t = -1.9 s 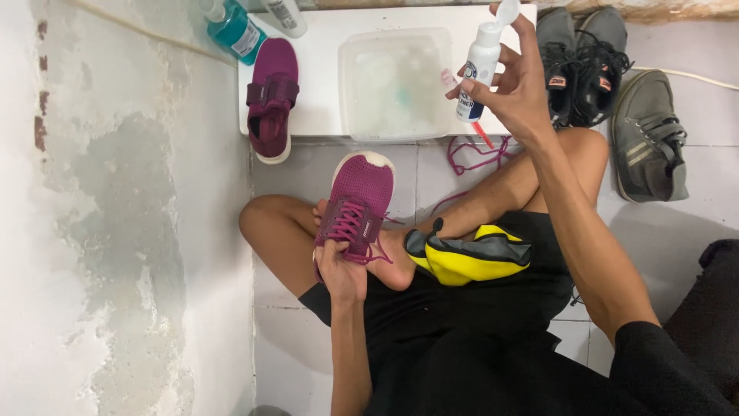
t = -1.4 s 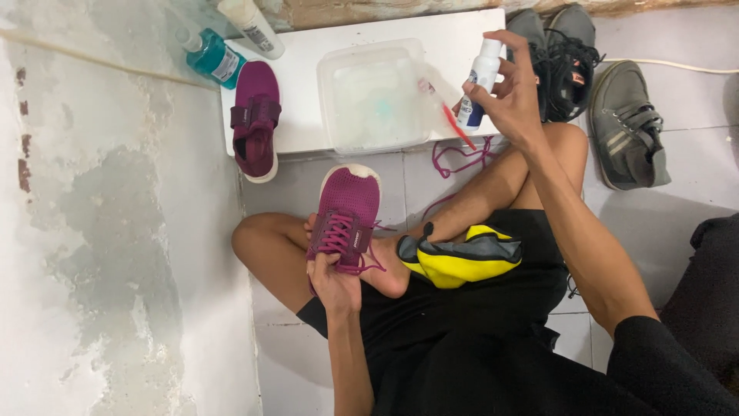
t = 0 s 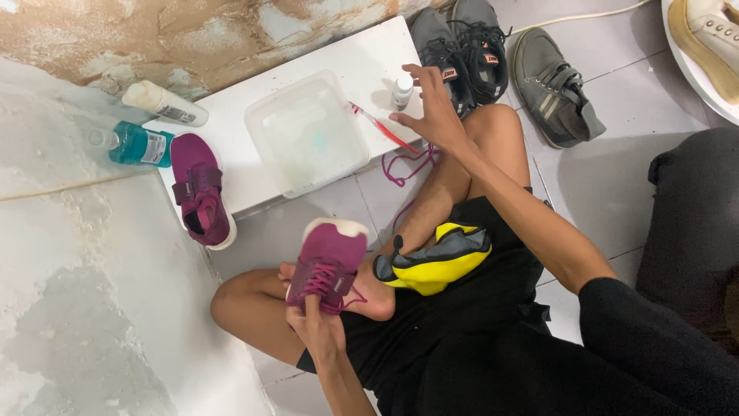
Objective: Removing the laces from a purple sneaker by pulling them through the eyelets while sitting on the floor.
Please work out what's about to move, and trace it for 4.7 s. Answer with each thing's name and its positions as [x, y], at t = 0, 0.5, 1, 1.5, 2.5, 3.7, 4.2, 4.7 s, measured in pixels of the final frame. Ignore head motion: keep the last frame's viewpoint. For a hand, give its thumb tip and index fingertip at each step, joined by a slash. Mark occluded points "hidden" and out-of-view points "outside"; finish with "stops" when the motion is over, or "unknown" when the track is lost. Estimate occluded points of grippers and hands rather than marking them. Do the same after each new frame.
purple laced sneaker: [328, 266] [326, 257] [330, 250] [336, 251] [320, 233] [339, 203] [271, 230] [368, 211]
purple shoelace: [321, 278] [328, 273] [328, 265] [331, 265] [321, 250] [353, 230] [301, 265] [370, 236]
left hand: [311, 282]/[306, 268] [316, 273]/[292, 259] [326, 271]/[326, 272] [327, 274]/[326, 285] [333, 274]/[323, 277] [349, 252]/[337, 238] [291, 279]/[283, 280] [365, 257]/[357, 248]
right hand: [391, 114]/[402, 70] [428, 151]/[452, 108] [426, 159]/[426, 142] [424, 158]/[426, 144] [390, 218]/[389, 220] [371, 258]/[369, 252] [384, 274]/[376, 255] [387, 267]/[376, 192]

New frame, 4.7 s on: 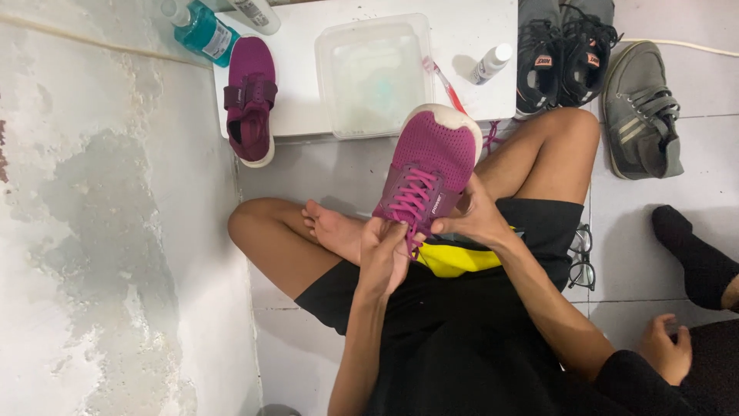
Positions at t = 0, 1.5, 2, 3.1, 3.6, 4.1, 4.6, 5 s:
purple laced sneaker: [426, 173] [409, 192] [407, 189] [383, 179] [378, 181] [381, 177] [383, 178] [387, 179]
purple shoelace: [412, 201] [417, 207] [430, 202] [419, 191] [416, 190] [417, 193] [410, 195] [419, 192]
left hand: [411, 218]/[405, 206] [396, 186]/[435, 179] [392, 182]/[410, 163] [366, 179]/[381, 166] [360, 186]/[313, 198] [361, 185]/[309, 200] [367, 191]/[309, 199] [380, 175]/[368, 149]
right hand: [424, 235]/[437, 158] [440, 199]/[445, 188] [440, 206]/[444, 198] [454, 187]/[445, 181] [452, 188]/[453, 182] [431, 208]/[434, 161] [433, 193]/[454, 229] [425, 194]/[431, 191]

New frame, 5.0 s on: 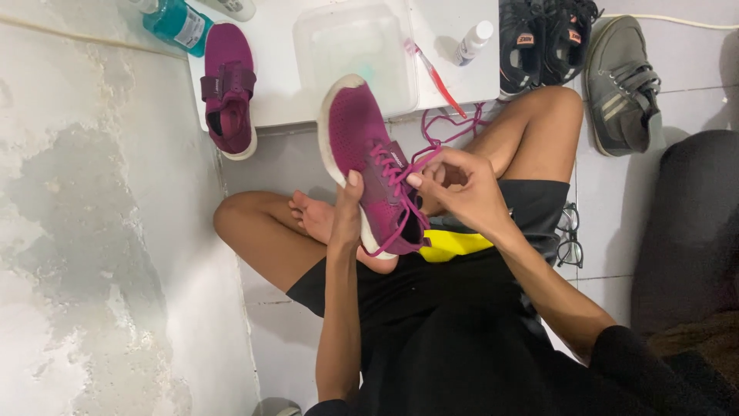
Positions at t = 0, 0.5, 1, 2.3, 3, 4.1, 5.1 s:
purple laced sneaker: [371, 165] [338, 170] [348, 165] [352, 170] [370, 186] [368, 179] [366, 181]
purple shoelace: [403, 177] [382, 169] [380, 175] [367, 183] [396, 187] [387, 183] [385, 183]
left hand: [362, 160]/[351, 135] [320, 173]/[330, 156] [339, 178]/[291, 190] [330, 188]/[300, 182] [395, 218]/[378, 179] [391, 207]/[364, 162] [381, 201]/[373, 163]
right hand: [409, 179]/[415, 175] [521, 96]/[520, 104] [409, 180]/[406, 172] [390, 199]/[377, 201] [422, 169]/[424, 158] [409, 186]/[411, 146] [394, 202]/[382, 190]

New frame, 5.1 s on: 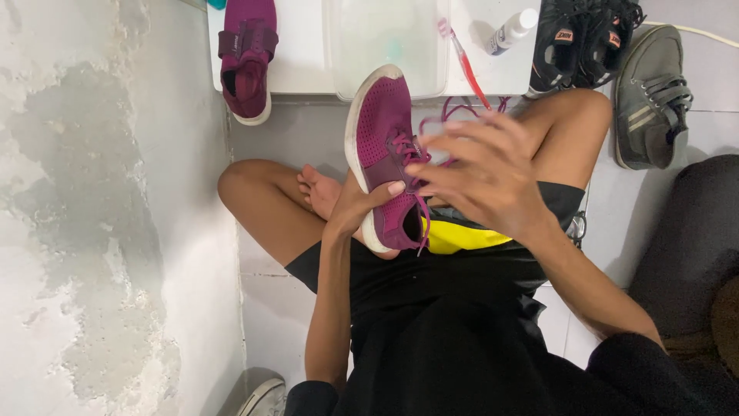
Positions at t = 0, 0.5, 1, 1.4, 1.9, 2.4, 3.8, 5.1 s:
purple laced sneaker: [387, 159] [375, 162] [348, 144] [350, 142] [357, 147] [352, 144] [276, 112] [408, 176]
purple shoelace: [413, 162] [418, 170] [384, 164] [382, 163] [393, 171] [389, 171] [328, 152] [433, 202]
left hand: [401, 181]/[395, 141] [387, 185]/[377, 142] [362, 182]/[338, 147] [364, 186]/[352, 147] [380, 195]/[358, 138] [373, 191]/[359, 140] [276, 140]/[291, 97] [407, 224]/[404, 135]
right hand: [418, 184]/[411, 169] [599, 58]/[594, 59] [475, 222]/[456, 193] [407, 207]/[421, 205] [410, 206]/[422, 200] [432, 222]/[409, 210] [425, 285]/[426, 266] [457, 208]/[462, 214]

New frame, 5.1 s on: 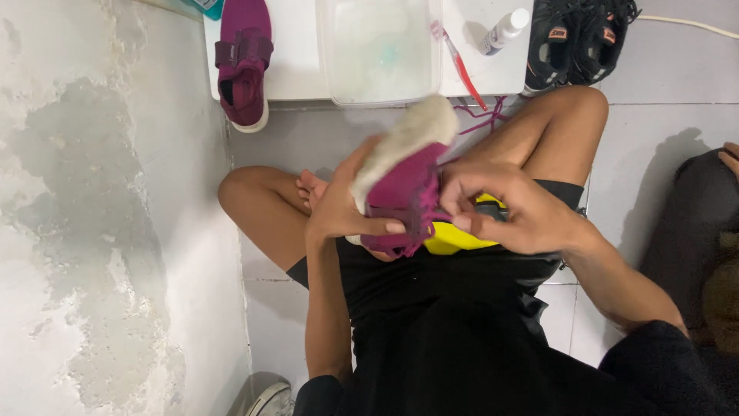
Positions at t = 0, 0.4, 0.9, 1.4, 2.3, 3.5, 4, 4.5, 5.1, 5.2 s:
purple laced sneaker: [401, 183] [384, 159] [364, 151] [357, 160] [359, 153] [388, 136] [335, 133] [385, 148] [351, 144] [347, 144]
purple shoelace: [425, 208] [416, 180] [399, 170] [396, 178] [398, 164] [421, 149] [376, 144] [417, 159] [389, 154] [383, 152]
left hand: [402, 230]/[395, 142] [404, 208]/[391, 150] [376, 191]/[363, 142] [352, 186]/[350, 140] [374, 183]/[353, 145] [401, 174]/[392, 112] [341, 161]/[321, 160] [405, 193]/[391, 141] [359, 175]/[321, 159] [360, 164]/[329, 141]
right hand: [449, 213]/[454, 219] [431, 184]/[434, 163] [449, 194]/[448, 132] [488, 146]/[475, 147] [511, 133]/[486, 132] [431, 147]/[440, 142] [485, 130]/[479, 136] [422, 150]/[427, 145] [490, 144]/[490, 139] [474, 172]/[475, 171]

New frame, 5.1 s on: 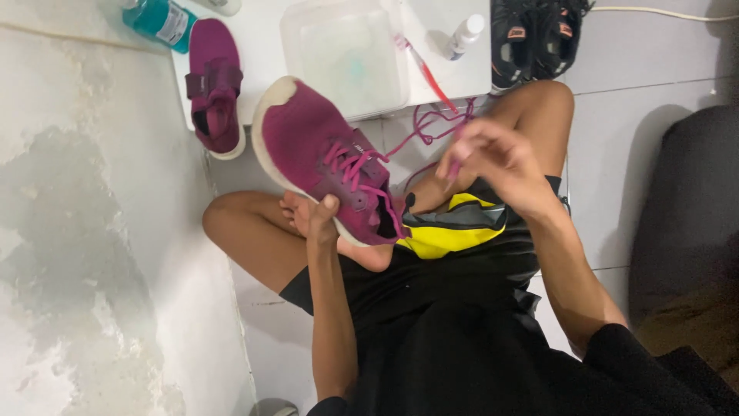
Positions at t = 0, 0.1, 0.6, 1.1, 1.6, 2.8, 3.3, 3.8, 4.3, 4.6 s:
purple laced sneaker: [327, 162] [321, 163] [365, 168] [345, 156] [292, 144] [336, 166] [350, 186] [348, 183] [361, 201] [357, 187]
purple shoelace: [358, 169] [353, 168] [401, 180] [385, 174] [342, 174] [347, 212] [350, 231] [353, 224] [379, 244] [376, 227]
left hand: [337, 191]/[299, 179] [335, 180]/[305, 161] [393, 217]/[370, 156] [371, 189]/[345, 148] [303, 171]/[301, 140] [336, 215]/[343, 160] [369, 226]/[353, 166] [365, 216]/[358, 155] [379, 236]/[363, 163] [377, 215]/[367, 164]
right hand: [453, 149]/[452, 144] [443, 178]/[444, 176] [406, 197]/[404, 156] [418, 208]/[402, 188] [413, 289]/[392, 277] [365, 213]/[342, 208] [349, 233]/[354, 222] [357, 242]/[349, 214] [399, 243]/[394, 243] [373, 227]/[369, 203]

